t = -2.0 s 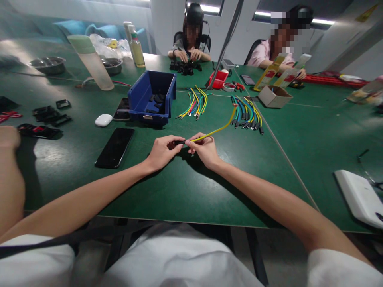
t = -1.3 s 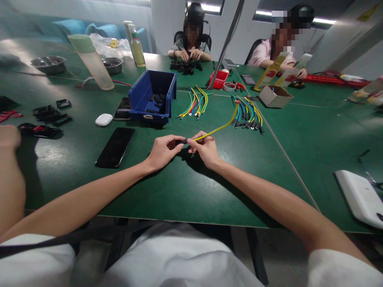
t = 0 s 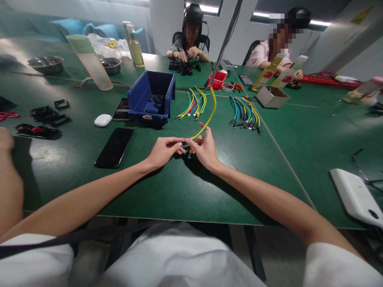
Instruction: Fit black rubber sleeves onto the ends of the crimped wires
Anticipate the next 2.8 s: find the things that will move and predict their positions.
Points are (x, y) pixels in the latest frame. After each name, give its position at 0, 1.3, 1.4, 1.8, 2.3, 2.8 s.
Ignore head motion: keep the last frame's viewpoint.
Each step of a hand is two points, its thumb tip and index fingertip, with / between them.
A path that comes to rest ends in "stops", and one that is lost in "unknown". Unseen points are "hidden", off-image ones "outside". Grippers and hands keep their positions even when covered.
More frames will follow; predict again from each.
yellow crimped wire: (211, 117) (242, 93) (244, 91) (250, 91) (253, 101) (250, 105)
black rubber sleeve: (185, 143) (222, 120) (224, 118) (235, 119) (239, 121) (241, 124)
left hand: (185, 145)/(187, 141) (176, 141)/(180, 141) stops

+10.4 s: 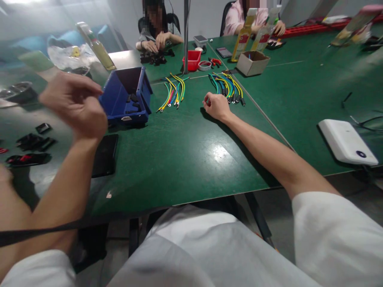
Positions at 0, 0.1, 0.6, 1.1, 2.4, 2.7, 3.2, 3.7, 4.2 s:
left hand: (96, 93)/(105, 86) (102, 91)/(110, 86) (130, 95)/(135, 91) (139, 101)/(137, 100) (138, 109)/(141, 104) (138, 108)/(141, 103) (139, 109)/(140, 102) (138, 106)/(141, 102) (138, 103)/(139, 100)
right hand: (205, 103)/(205, 102) (205, 103)/(205, 102) (205, 104)/(205, 102) (205, 104)/(205, 102) (175, 94)/(180, 94) (175, 99)/(178, 98) (175, 96)/(178, 96) (182, 96)/(181, 97) (178, 100)/(179, 101)

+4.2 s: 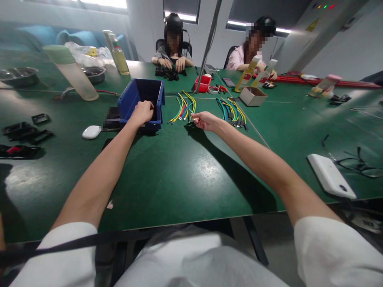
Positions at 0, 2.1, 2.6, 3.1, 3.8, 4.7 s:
yellow-green crimped wire: (195, 104) (205, 79) (212, 101) (217, 110) (221, 109) (218, 108)
black rubber sleeve: hidden hidden hidden hidden (154, 106) (180, 136)
right hand: (192, 116)/(193, 117) (192, 110)/(194, 111) (192, 129)/(193, 128) (191, 134)/(193, 132) (193, 133)/(195, 131) (194, 131)/(196, 130)

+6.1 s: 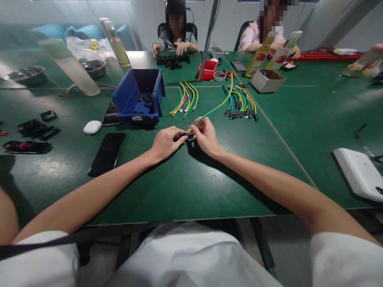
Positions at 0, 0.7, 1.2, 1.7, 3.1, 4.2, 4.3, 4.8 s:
yellow-green crimped wire: (222, 104) (224, 106) (226, 107) (231, 105) (230, 107) (229, 115) stops
left hand: (187, 137)/(186, 136) (185, 136)/(184, 136) (185, 136)/(184, 136) (185, 136)/(185, 136) (184, 136)/(185, 135) (178, 134)/(186, 129) stops
right hand: (191, 126)/(195, 124) (189, 127)/(194, 124) (188, 127)/(193, 125) (188, 129)/(191, 128) (186, 132)/(188, 133) (187, 129)/(191, 128) stops

